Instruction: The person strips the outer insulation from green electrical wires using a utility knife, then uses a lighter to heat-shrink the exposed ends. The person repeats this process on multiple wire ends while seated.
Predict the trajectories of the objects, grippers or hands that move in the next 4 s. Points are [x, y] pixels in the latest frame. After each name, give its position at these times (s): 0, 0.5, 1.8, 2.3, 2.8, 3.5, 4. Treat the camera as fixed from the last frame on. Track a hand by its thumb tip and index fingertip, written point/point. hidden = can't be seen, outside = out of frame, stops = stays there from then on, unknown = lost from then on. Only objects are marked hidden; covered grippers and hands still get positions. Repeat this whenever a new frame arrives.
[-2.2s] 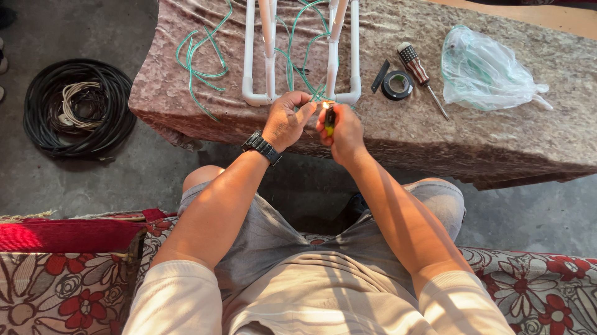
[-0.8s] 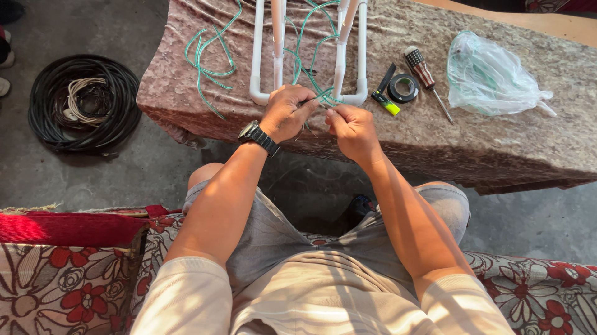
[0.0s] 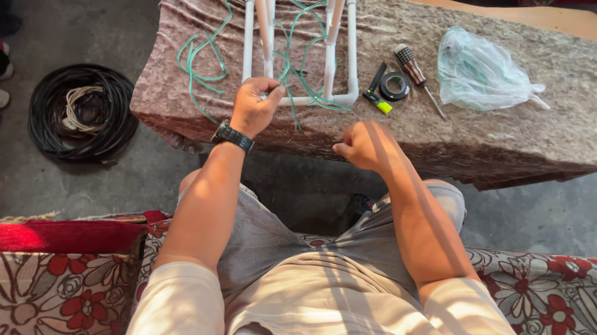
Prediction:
black and yellow lighter: [378, 102] [378, 102] [378, 102] [378, 102] [378, 102] [368, 100] [367, 93]
left hand: [282, 89]/[279, 91] [307, 111]/[302, 107] [313, 115]/[311, 111] [310, 107]/[306, 105] [304, 103]/[302, 102] [297, 100]/[296, 102] [306, 100]/[304, 100]
right hand: [338, 150]/[349, 149] [327, 121]/[332, 113] [329, 120]/[331, 121] [326, 115]/[327, 110] [323, 123]/[324, 124] [373, 113]/[375, 103] [363, 96]/[366, 87]

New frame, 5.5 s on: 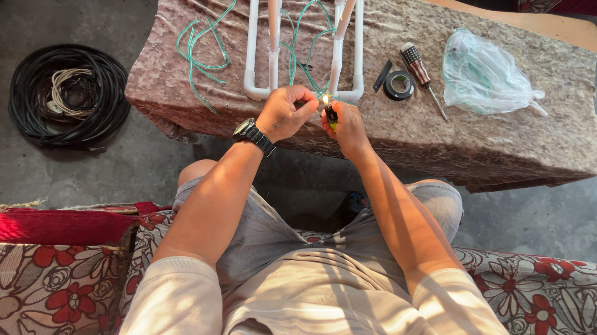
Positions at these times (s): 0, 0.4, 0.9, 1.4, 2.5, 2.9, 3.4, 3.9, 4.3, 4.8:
right hand: [335, 103]/[324, 117] [335, 102]/[324, 117] [336, 101]/[323, 114] [336, 102]/[323, 113] [335, 100]/[326, 115] [335, 105]/[325, 119] [336, 103]/[324, 117] [337, 102]/[324, 117] [337, 101]/[324, 114] [346, 93]/[327, 112]

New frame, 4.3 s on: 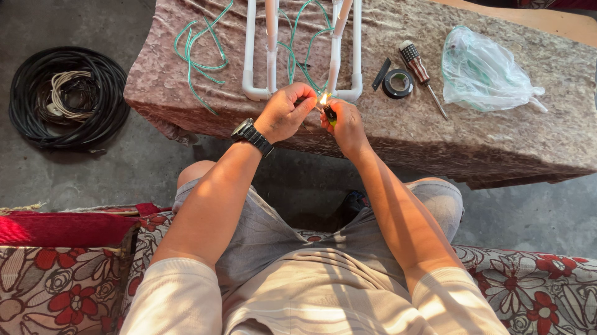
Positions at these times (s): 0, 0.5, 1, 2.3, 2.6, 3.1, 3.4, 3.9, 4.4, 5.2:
black and yellow lighter: [329, 114] [334, 111] [332, 114] [330, 113] [329, 112] [347, 101] [344, 107] [377, 131] [362, 106] [331, 117]
left hand: [315, 101]/[314, 101] [312, 99]/[312, 98] [311, 97]/[310, 97] [317, 103]/[314, 101] [316, 104]/[313, 102] [312, 103]/[308, 99] [311, 106]/[309, 104] [288, 86]/[285, 85] [302, 95]/[299, 99] [298, 124]/[301, 123]
right hand: [336, 100]/[322, 114] [344, 92]/[326, 112] [339, 95]/[324, 113] [337, 99]/[324, 114] [336, 101]/[324, 115] [328, 100]/[328, 101] [326, 111]/[332, 119] [362, 150]/[366, 140] [349, 109]/[361, 105] [317, 123]/[324, 121]

